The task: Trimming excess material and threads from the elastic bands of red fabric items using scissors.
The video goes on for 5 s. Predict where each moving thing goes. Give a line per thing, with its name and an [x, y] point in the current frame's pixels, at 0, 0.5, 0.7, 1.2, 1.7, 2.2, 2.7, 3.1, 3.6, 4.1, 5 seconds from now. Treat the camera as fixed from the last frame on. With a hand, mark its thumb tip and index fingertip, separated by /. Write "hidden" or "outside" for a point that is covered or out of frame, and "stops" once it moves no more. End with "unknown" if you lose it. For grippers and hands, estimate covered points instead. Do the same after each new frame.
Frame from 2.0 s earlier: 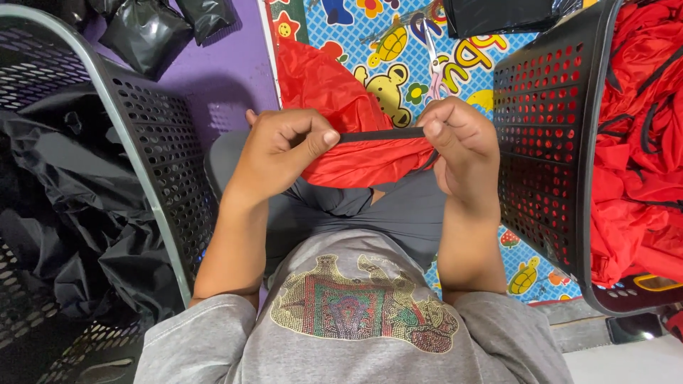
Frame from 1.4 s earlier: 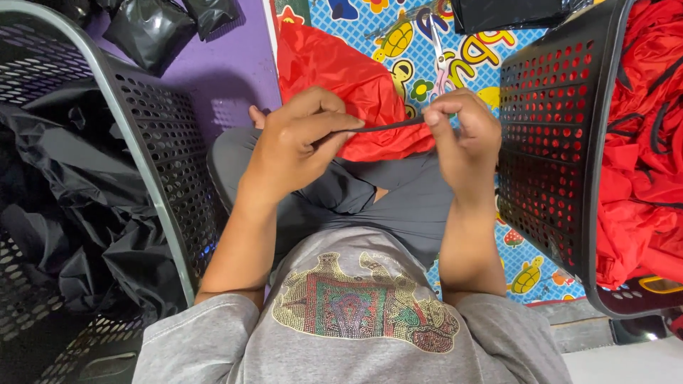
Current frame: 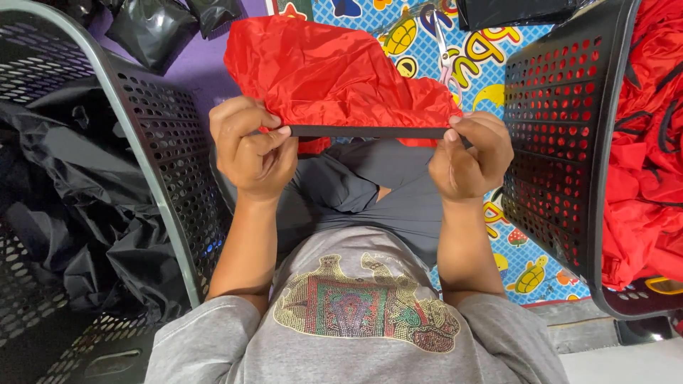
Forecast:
red fabric cover with black elastic band: [336, 81] [337, 80] [337, 79] [333, 91] [343, 114] [346, 114] [347, 120] [347, 124] [334, 89] [332, 74] [312, 78]
left hand: [285, 103]/[284, 134] [281, 106]/[283, 135] [281, 104]/[281, 131] [312, 110]/[308, 105] [302, 94]/[304, 91] [294, 91]/[299, 89] [298, 97]/[302, 96] [315, 111]/[321, 109] [336, 115]/[342, 105] [294, 104]/[305, 123] [343, 112]/[325, 138]
right hand: [452, 123]/[436, 129] [448, 125]/[433, 133] [452, 122]/[436, 133] [410, 110]/[418, 112] [417, 99]/[407, 94] [425, 88]/[416, 86] [415, 92]/[405, 90] [410, 94]/[402, 93] [372, 129]/[380, 99] [409, 112]/[405, 127] [362, 137]/[368, 119]

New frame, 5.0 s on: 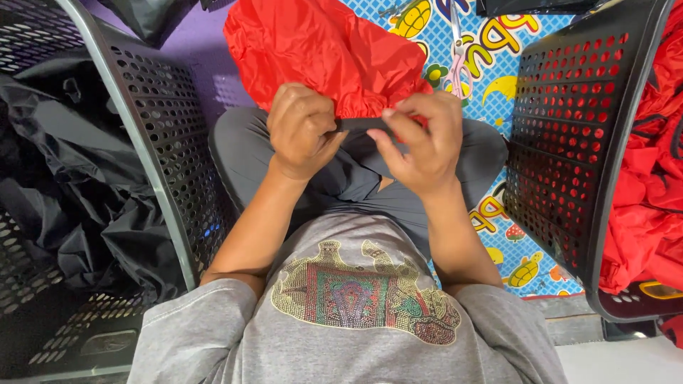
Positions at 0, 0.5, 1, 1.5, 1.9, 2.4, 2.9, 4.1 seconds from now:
left hand: [356, 98]/[336, 125] [333, 105]/[335, 132] [335, 104]/[337, 139] [333, 112]/[339, 144] [355, 112]/[363, 126] stops
right hand: [374, 125]/[383, 107] [405, 127]/[408, 124] [388, 134]/[396, 123] [379, 128]/[386, 136] [376, 126]/[381, 119] [367, 129]/[370, 127] [367, 127]/[367, 125] [371, 122]/[371, 125]

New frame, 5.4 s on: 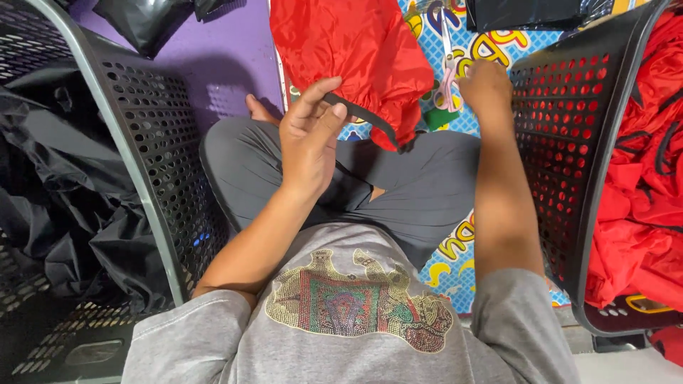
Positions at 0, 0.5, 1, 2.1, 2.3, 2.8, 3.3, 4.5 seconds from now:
red fabric cover with black elastic band: [352, 59] [327, 45] [324, 40] [277, 41] [280, 42] [281, 43] [278, 43] [312, 46]
pink-handled scissors: [448, 62] [445, 57] [442, 58] [357, 184] [351, 184] [360, 182] [364, 182] [369, 186]
left hand: [341, 110]/[337, 81] [337, 109]/[325, 72] [334, 108]/[314, 78] [328, 104]/[305, 80] [332, 105]/[309, 81] [328, 103]/[307, 83] [329, 102]/[309, 85] [316, 97]/[317, 84]
right hand: [463, 80]/[472, 75] [451, 98]/[463, 92] [444, 102]/[456, 94] [401, 185]/[416, 173] [398, 185]/[414, 173] [396, 184]/[413, 173] [396, 187]/[407, 176] [395, 193]/[409, 178]

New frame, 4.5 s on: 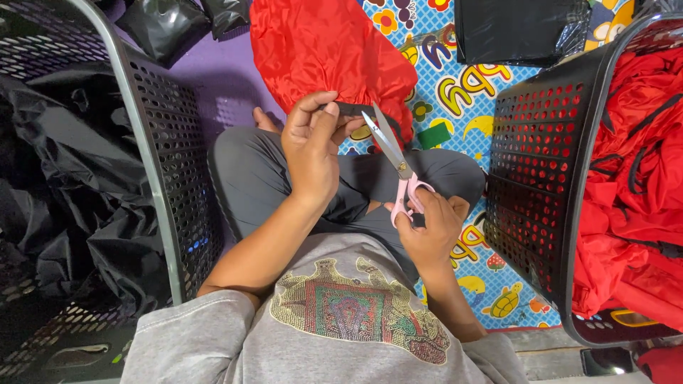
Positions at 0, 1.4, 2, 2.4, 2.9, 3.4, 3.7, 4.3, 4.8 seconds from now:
red fabric cover with black elastic band: [331, 62] [319, 66] [329, 65] [326, 64] [325, 64] [323, 64] [324, 65] [340, 75] [355, 93]
pink-handled scissors: [403, 167] [416, 163] [437, 163] [412, 164] [415, 163] [413, 163] [417, 167] [467, 151] [419, 108]
left hand: [332, 107]/[333, 96] [342, 123]/[328, 92] [339, 121]/[325, 91] [339, 122]/[325, 92] [339, 123]/[325, 93] [336, 124]/[323, 95] [335, 123]/[324, 94] [353, 124]/[353, 116] [346, 127]/[348, 147]
right hand: [398, 203]/[413, 188] [421, 204]/[439, 179] [424, 189]/[445, 190] [419, 193]/[431, 185] [421, 194]/[439, 181] [422, 194]/[432, 185] [423, 194]/[431, 189] [427, 178]/[450, 179] [386, 142]/[406, 126]

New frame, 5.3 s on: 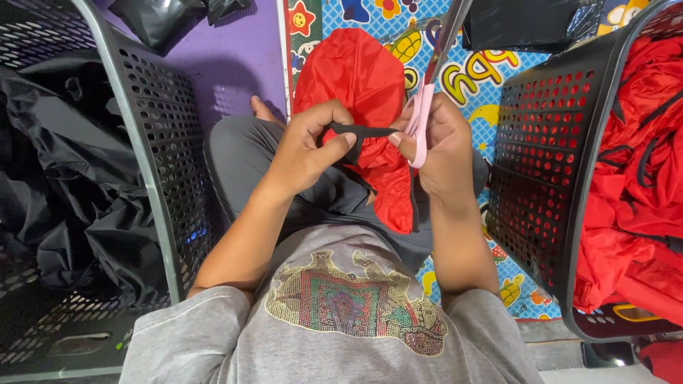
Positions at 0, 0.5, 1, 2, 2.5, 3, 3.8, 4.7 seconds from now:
red fabric cover with black elastic band: [357, 98] [354, 98] [336, 81] [328, 78] [326, 78] [319, 76] [319, 77] [308, 75]
pink-handled scissors: [429, 81] [453, 76] [414, 162] [422, 159] [418, 161] [421, 159] [403, 159] [413, 156]
left hand: [356, 142]/[353, 142] [347, 128]/[359, 122] [340, 117]/[352, 108] [343, 122]/[356, 111] [341, 121]/[353, 114] [335, 126]/[351, 108] [331, 119]/[345, 108] [336, 120]/[346, 109]
right hand: [388, 136]/[408, 115] [417, 125]/[447, 115] [420, 194]/[428, 182] [434, 187]/[437, 182] [427, 191]/[428, 184] [409, 193]/[430, 185] [408, 191]/[420, 181] [415, 181]/[426, 188]

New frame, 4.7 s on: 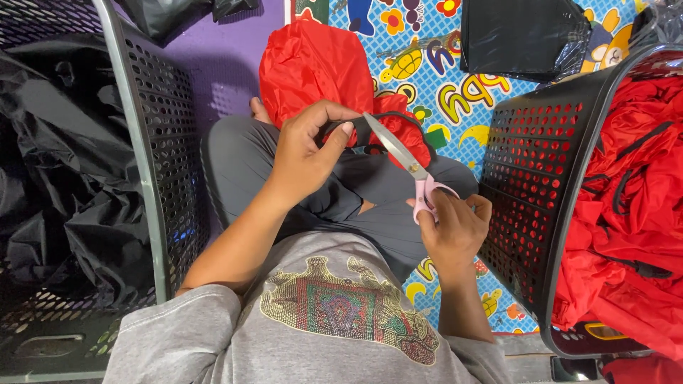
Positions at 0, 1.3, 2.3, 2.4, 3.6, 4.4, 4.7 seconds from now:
red fabric cover with black elastic band: [326, 83] [328, 87] [322, 87] [325, 89] [357, 106] [382, 118] [384, 164]
pink-handled scissors: [415, 169] [429, 171] [442, 165] [478, 137] [433, 95] stops
left hand: [349, 128]/[360, 119] [344, 123]/[353, 120] [345, 121]/[354, 116] [350, 127]/[353, 117] [337, 132]/[357, 118] [345, 128]/[353, 123] [331, 116]/[344, 129]
right hand: [416, 193]/[427, 201] [418, 193]/[441, 199] [437, 183]/[447, 193] [450, 162]/[469, 162] [473, 94]/[473, 90] [475, 139]/[472, 137] [499, 137]/[493, 138]

